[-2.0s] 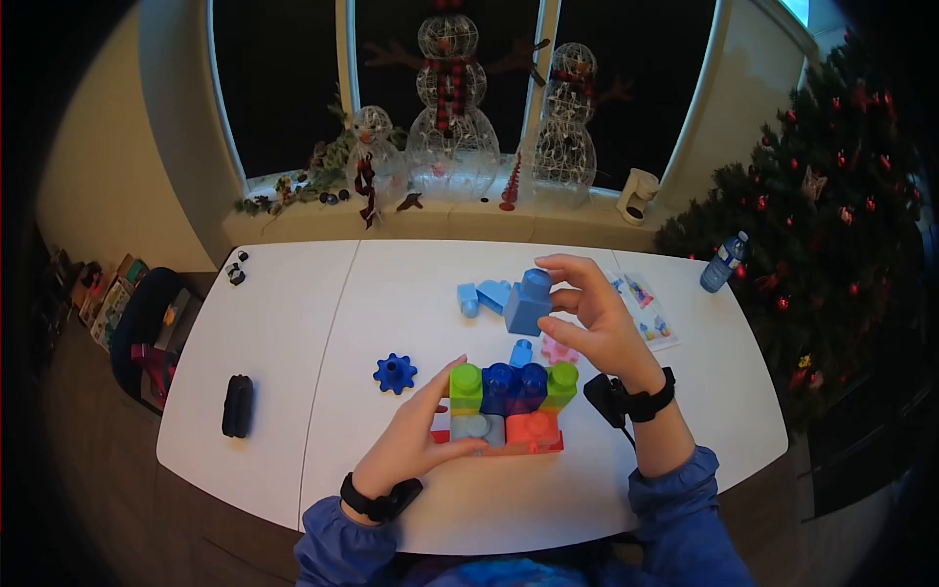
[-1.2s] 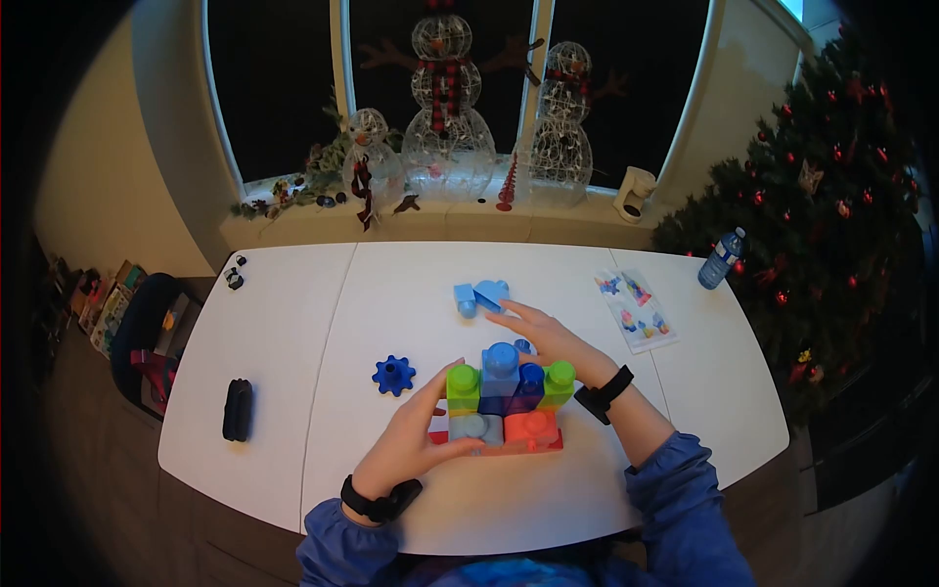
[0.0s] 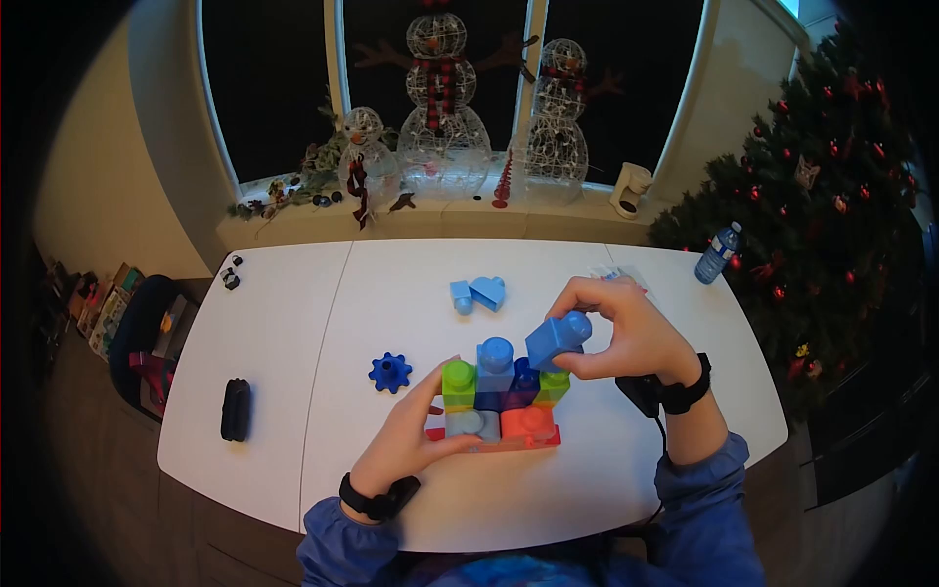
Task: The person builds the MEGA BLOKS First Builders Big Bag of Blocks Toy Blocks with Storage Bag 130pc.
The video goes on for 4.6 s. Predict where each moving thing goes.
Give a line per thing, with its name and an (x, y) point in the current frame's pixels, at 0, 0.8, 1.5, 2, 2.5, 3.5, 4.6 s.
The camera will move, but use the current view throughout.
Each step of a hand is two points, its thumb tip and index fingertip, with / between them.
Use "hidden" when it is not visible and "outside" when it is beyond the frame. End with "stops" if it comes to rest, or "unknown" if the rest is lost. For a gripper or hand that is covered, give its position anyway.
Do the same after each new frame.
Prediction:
blue single-stud block: (556, 339) (527, 378) stops
light blue rounded block: (489, 291) (486, 291) (500, 267) (515, 343) stops
small light blue block: (461, 296) (461, 296) (461, 296) (461, 296) (461, 296) (493, 243) (524, 307)
left hand: (478, 442)/(457, 360) (476, 442)/(455, 360) (477, 442)/(456, 360) (477, 443)/(454, 361) (477, 441)/(453, 361) (477, 442)/(456, 362) (461, 433)/(437, 354)
right hand: (558, 362)/(557, 320) (487, 295)/(492, 267) (497, 290)/(499, 247) (522, 366)/(509, 310) (585, 328)/(513, 292) (488, 264)/(488, 222) (560, 351)/(558, 282)

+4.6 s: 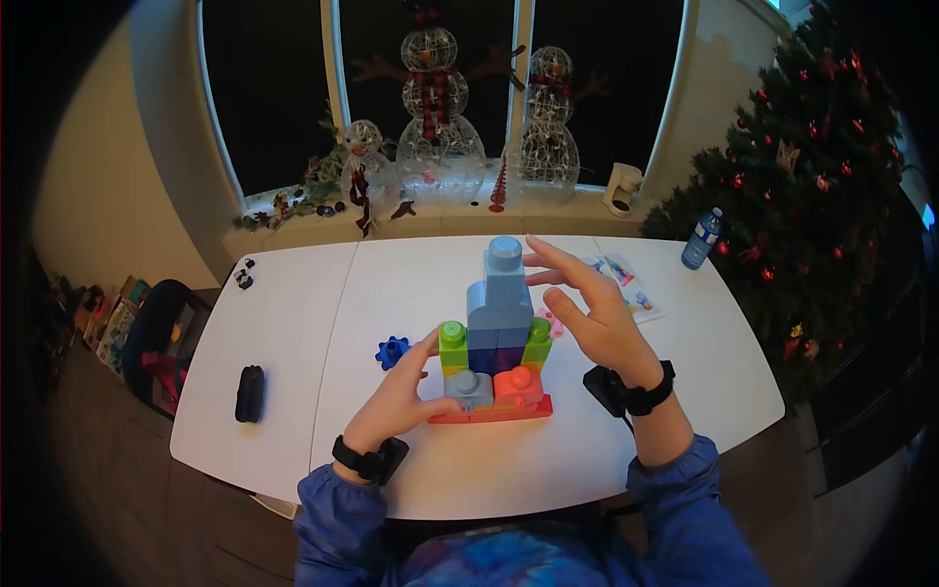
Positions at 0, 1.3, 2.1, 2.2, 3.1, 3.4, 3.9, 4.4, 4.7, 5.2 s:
dark blue gear piece: (392, 352) (435, 407) (468, 413) stops
pink gear piece: (549, 323) (549, 323) (549, 323) (549, 323) (550, 317) (550, 315) (578, 370) (523, 408) stops
left hand: (459, 394)/(436, 324) (445, 436)/(437, 402) (472, 435)/(432, 340) (468, 437)/(435, 335) (477, 424)/(446, 329) (477, 386)/(473, 332) (482, 383)/(490, 346) (480, 389)/(492, 341) (481, 390)/(492, 341) (459, 395)/(457, 310)
right hand: (536, 301)/(531, 244) (535, 336)/(530, 315) (535, 336)/(532, 317) (535, 336)/(532, 317) (546, 328)/(536, 312) (544, 322)/(552, 311) (579, 385)/(597, 370) (526, 425)/(535, 419) (521, 422)/(534, 420) (535, 412)/(556, 356)

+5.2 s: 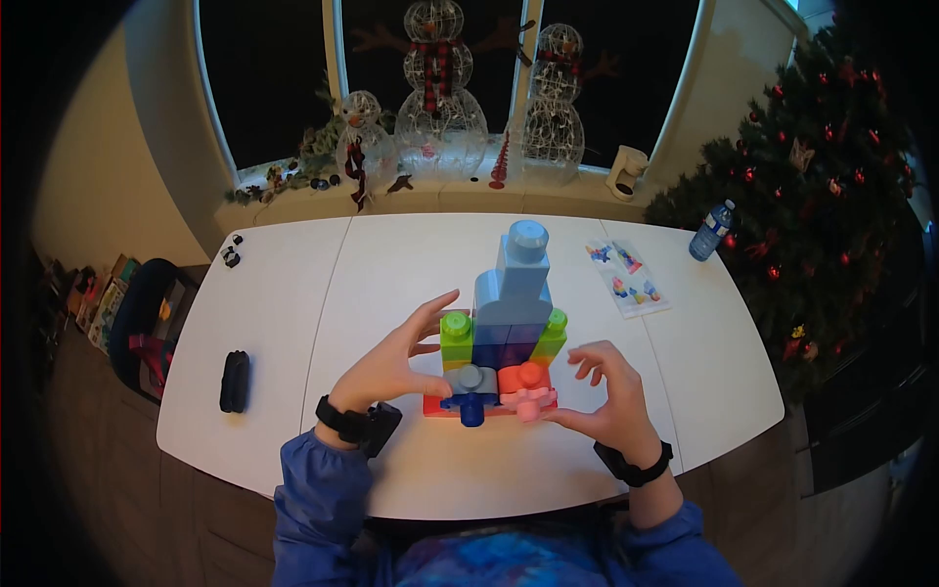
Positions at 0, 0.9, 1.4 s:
blue single-stud block: (491, 335) (487, 265) (490, 263)
blue single-stud block: (524, 333) (516, 265) (516, 266)
light blue rounded block: (512, 302) (504, 235) (507, 234)
small light blue block: (524, 260) (509, 197) (513, 196)
dark blue gear piece: (471, 406) (470, 337) (473, 334)
pink gear piece: (528, 402) (522, 335) (523, 335)
multicolored block structure with red base: (499, 368) (497, 308) (499, 306)
left hand: (459, 395)/(458, 297) (470, 356)/(445, 269) (198, 401)/(161, 366)
right hand: (542, 414)/(568, 354) (526, 347)/(531, 274) (774, 352)/(793, 316)

